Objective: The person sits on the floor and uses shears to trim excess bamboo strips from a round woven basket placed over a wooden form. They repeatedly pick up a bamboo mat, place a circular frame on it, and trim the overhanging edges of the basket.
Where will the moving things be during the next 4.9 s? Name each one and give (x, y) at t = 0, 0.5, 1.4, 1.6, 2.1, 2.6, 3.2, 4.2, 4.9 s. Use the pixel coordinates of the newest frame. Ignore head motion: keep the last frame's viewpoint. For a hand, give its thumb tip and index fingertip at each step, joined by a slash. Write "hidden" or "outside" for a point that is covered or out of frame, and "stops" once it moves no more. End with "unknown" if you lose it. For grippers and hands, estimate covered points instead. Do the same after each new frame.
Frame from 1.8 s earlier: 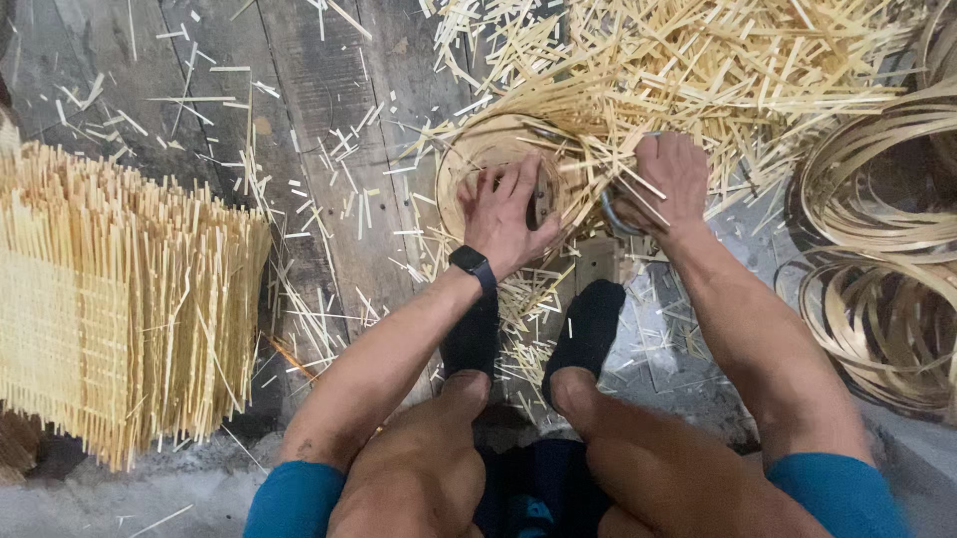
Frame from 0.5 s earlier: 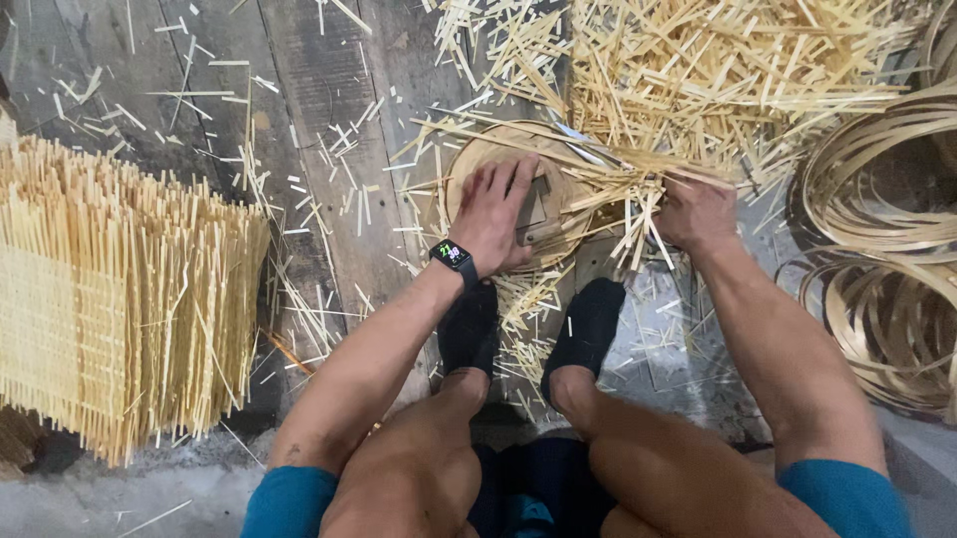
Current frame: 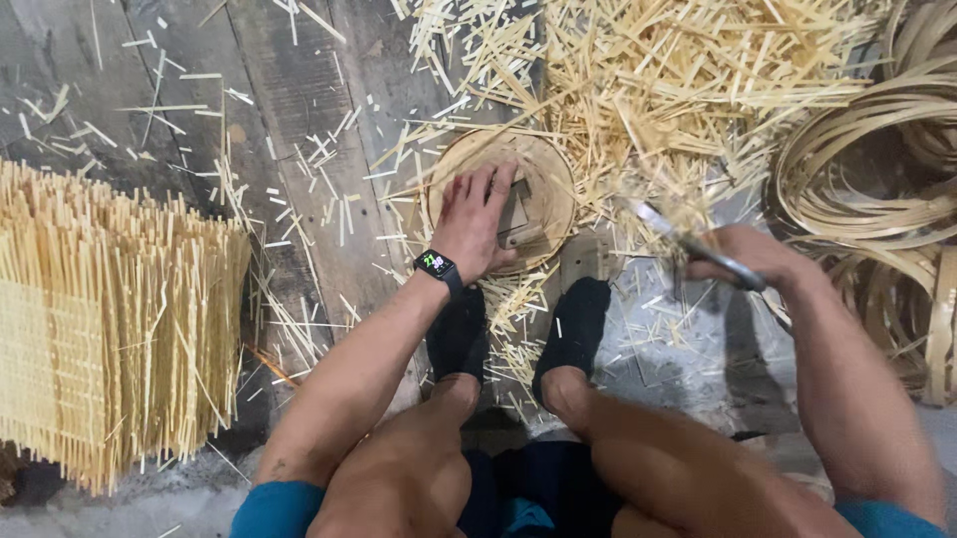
metal shears: (691, 244) (710, 99) (679, 137) stops
round wooden form with handle: (501, 200) (505, 203) (520, 227) (520, 221) (524, 215) (516, 187) (534, 180) (608, 204) (719, 247)
round woven bamboo basket: (501, 200) (510, 208) (523, 220) (522, 215) (521, 215) (511, 190) (506, 195) (436, 187) outside
left hand: (508, 258)/(509, 160) (518, 263)/(510, 170) (494, 163)/(483, 150) (454, 161)/(452, 172) (459, 208)/(451, 204) (481, 238)/(483, 242) (482, 222)/(479, 195) (388, 105)/(399, 125) (377, 286)/(389, 294)
right hand: (683, 275)/(691, 270) (716, 118)/(731, 121) (562, 175)/(569, 172) (584, 202)/(592, 195) (591, 214)/(591, 213) (570, 227)/(567, 237) (547, 254)/(621, 148) (618, 249)/(662, 161) (712, 273)/(789, 226)

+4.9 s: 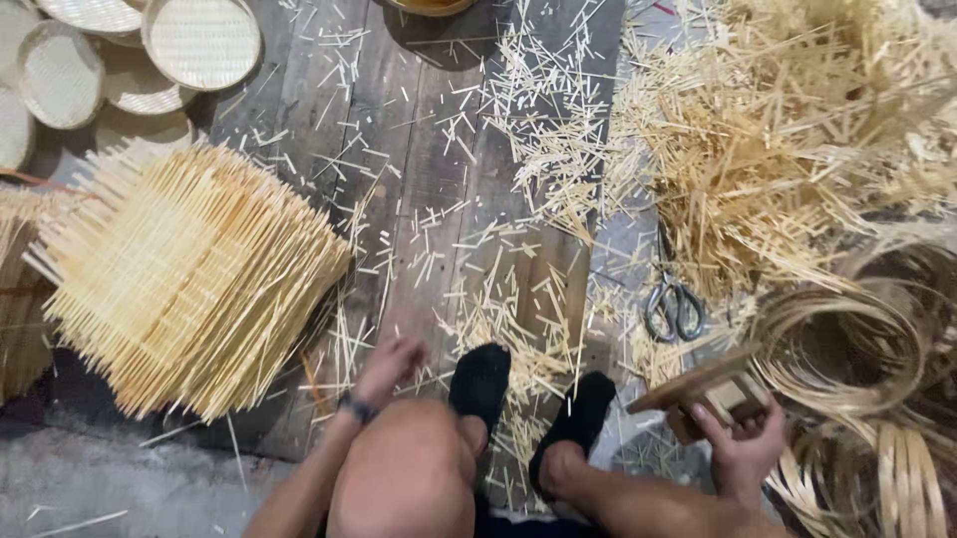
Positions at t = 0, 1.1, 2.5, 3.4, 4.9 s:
round wooden form with handle: (706, 392) outside outside (535, 307) hidden
woven bamboo mat: (157, 262) (157, 262) (157, 262) (136, 287) (531, 301)
left hand: (444, 338)/(447, 351) (330, 500)/(332, 490) (325, 450)/(328, 441) (200, 339)/(178, 313) (456, 308)/(448, 294)
right hand: (700, 410)/(759, 387) outside outside (570, 324)/(559, 305) (596, 335)/(597, 321)

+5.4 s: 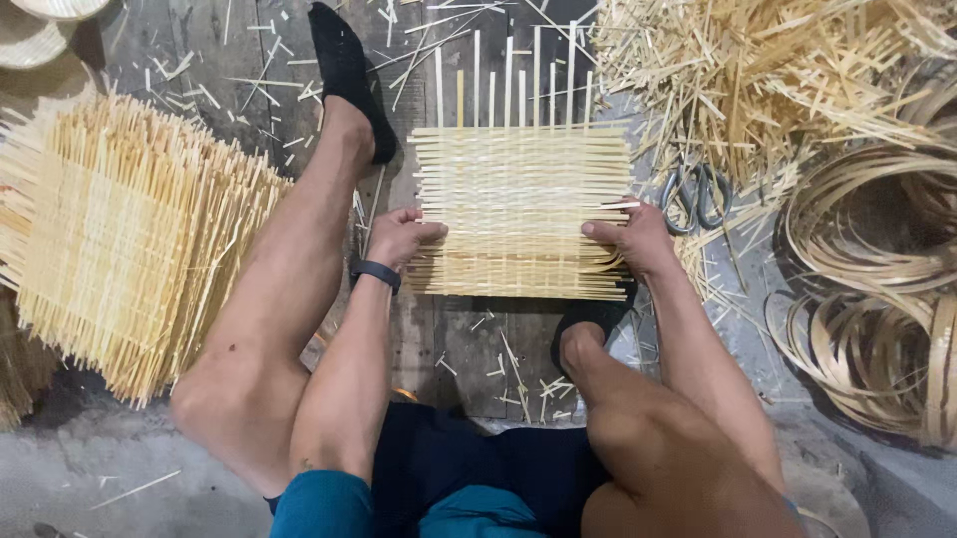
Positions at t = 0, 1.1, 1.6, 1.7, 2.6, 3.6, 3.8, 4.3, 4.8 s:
woven bamboo mat: (520, 206) (521, 227) stops
thin bamboo ring: hidden (949, 388) outside outside (594, 373) (549, 341) (544, 318) (513, 221) (513, 223)
left hand: (443, 228)/(435, 218) (433, 237)/(381, 202) (406, 217)/(360, 188) (416, 220)/(375, 188) (434, 264)/(456, 318) (431, 225)/(418, 267) (413, 214)/(416, 252) (439, 217)/(429, 198) (445, 223)/(439, 212)
right hand: (587, 230)/(592, 207) outside outside outside (770, 305)/(735, 343) (703, 276)/(686, 335) (677, 255)/(654, 296) (582, 221)/(592, 211) (581, 224)/(590, 211)

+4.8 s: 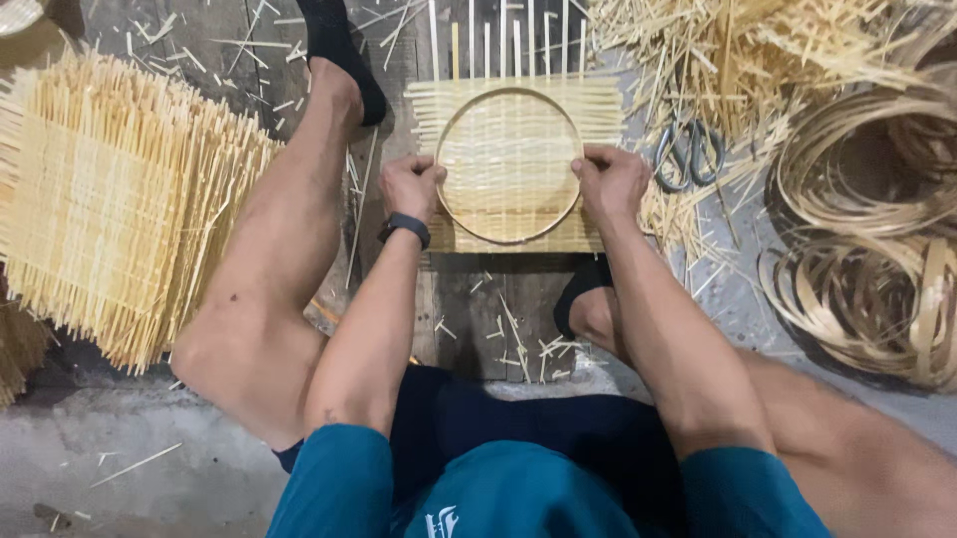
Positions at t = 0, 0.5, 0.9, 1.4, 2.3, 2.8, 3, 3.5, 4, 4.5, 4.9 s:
woven bamboo mat: (513, 164) (513, 164) (513, 164) (513, 164) (522, 145) (521, 146) (521, 141) (519, 150) (515, 162) (516, 179) (519, 186)
thin bamboo ring: (508, 164) (511, 159) (512, 165) (509, 157) (521, 161) (520, 161) (520, 156) (520, 153) (514, 166) (516, 178) (519, 187)
left hand: (439, 169)/(433, 158) (440, 168)/(433, 158) (443, 173)/(432, 164) (437, 170)/(427, 160) (507, 96)/(505, 85) (501, 96)/(501, 85) (502, 90)/(501, 85) (506, 77)/(504, 84) (500, 79)/(485, 82) (453, 148)/(452, 153) (505, 128)/(480, 99)
right hand: (577, 161)/(585, 148) (582, 159)/(588, 148) (582, 160)/(588, 150) (576, 155)/(584, 146) (489, 240)/(478, 174) (494, 231)/(478, 174) (476, 238)/(478, 179) (524, 83)/(519, 65) (545, 56)/(536, 63) (456, 95)/(485, 100) (668, 70)/(681, 50)

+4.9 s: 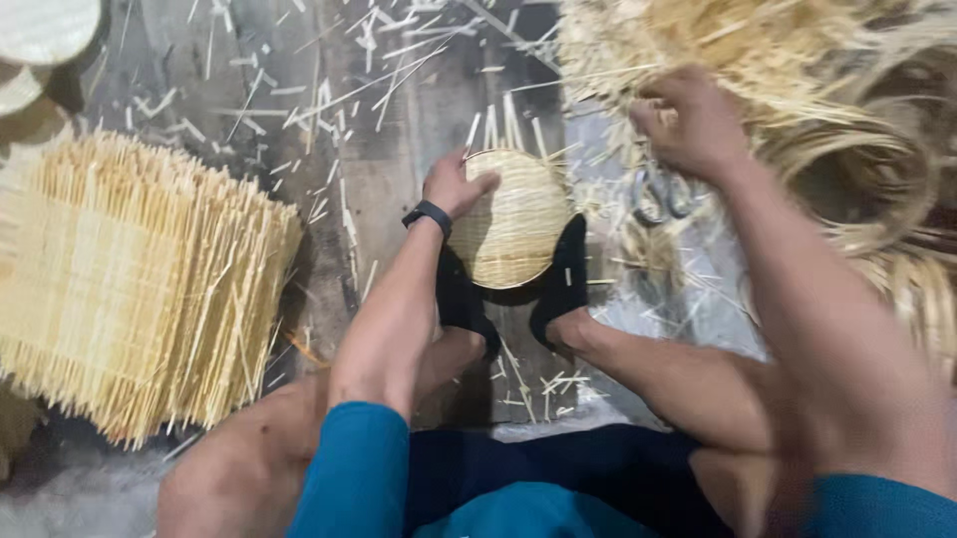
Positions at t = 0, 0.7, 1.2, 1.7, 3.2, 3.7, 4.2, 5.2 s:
metal shears: (658, 182) (658, 182) (659, 194) (660, 244) (586, 187) (576, 183) (582, 185) (577, 192)
round wooden form with handle: hidden (497, 217) (502, 195) (508, 191) (521, 205) (521, 213) (519, 209) (512, 203)
woven bamboo mat: (510, 218) (501, 220) (505, 201) (509, 198) (521, 212) (518, 219) (514, 211) (509, 203)
thin bamboo ring: (510, 218) (498, 221) (504, 197) (505, 194) (521, 208) (518, 213) (516, 211) (510, 203)
left hand: (493, 168)/(469, 143) (470, 264)/(480, 247) (533, 205)/(454, 179) (534, 220)/(488, 155) (533, 245)/(517, 170) (518, 255)/(536, 181) (525, 233)/(519, 172) (537, 230)/(480, 174)
right hand: (632, 113)/(643, 94) (625, 251)/(628, 247) (661, 229)/(676, 199) (649, 272)/(673, 269) (598, 208)/(626, 191) (590, 205)/(619, 188) (591, 210)/(620, 188) (585, 195)/(608, 185)

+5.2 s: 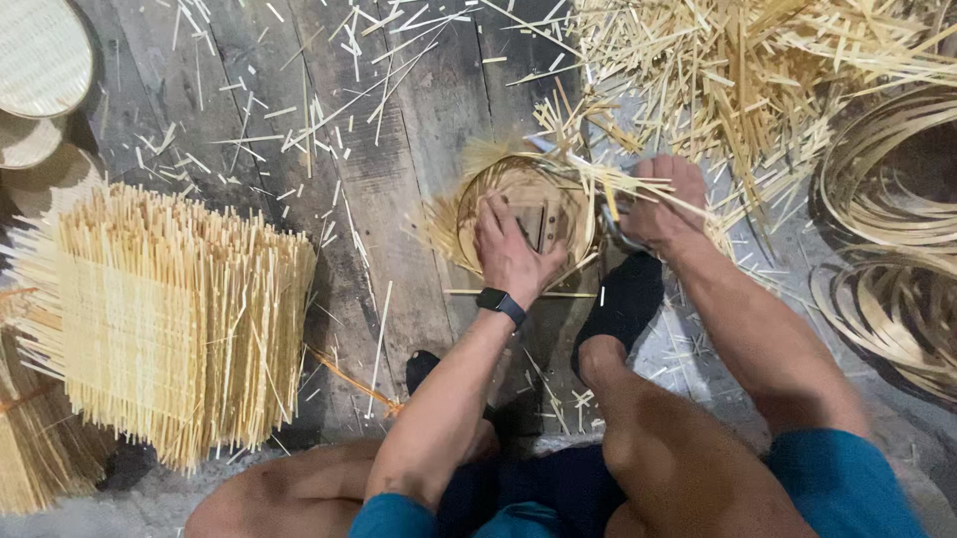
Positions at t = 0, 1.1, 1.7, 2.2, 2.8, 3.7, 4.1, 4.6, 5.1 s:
metal shears: (606, 197) (630, 199) (610, 197) (603, 194) (617, 194) (717, 160) stops
round wooden form with handle: (526, 220) (518, 223) (531, 226) (530, 229) (528, 232) (532, 261) (536, 263) (530, 259) (537, 223)
woven bamboo mat: (523, 220) (518, 223) (531, 226) (530, 229) (528, 232) (533, 254) (538, 257) (531, 253) (537, 226)
thin bamboo ring: (525, 220) (518, 223) (531, 226) (530, 229) (528, 232) (533, 254) (538, 257) (531, 253) (537, 226)
left hand: (557, 246)/(489, 190) (561, 258)/(502, 187) (535, 279)/(544, 197) (570, 262)/(541, 193) (554, 283)/(558, 215) (531, 202)/(527, 185) (546, 196)/(537, 184) (482, 218)/(475, 214) (475, 254)/(486, 252)
right hand: (616, 198)/(645, 184) (639, 210)/(656, 176) (631, 209)/(656, 176) (626, 191)/(639, 172) (643, 205)/(654, 188) (585, 241)/(593, 226) (587, 238)/(592, 233) (588, 252)/(597, 241) (592, 260)/(590, 266)

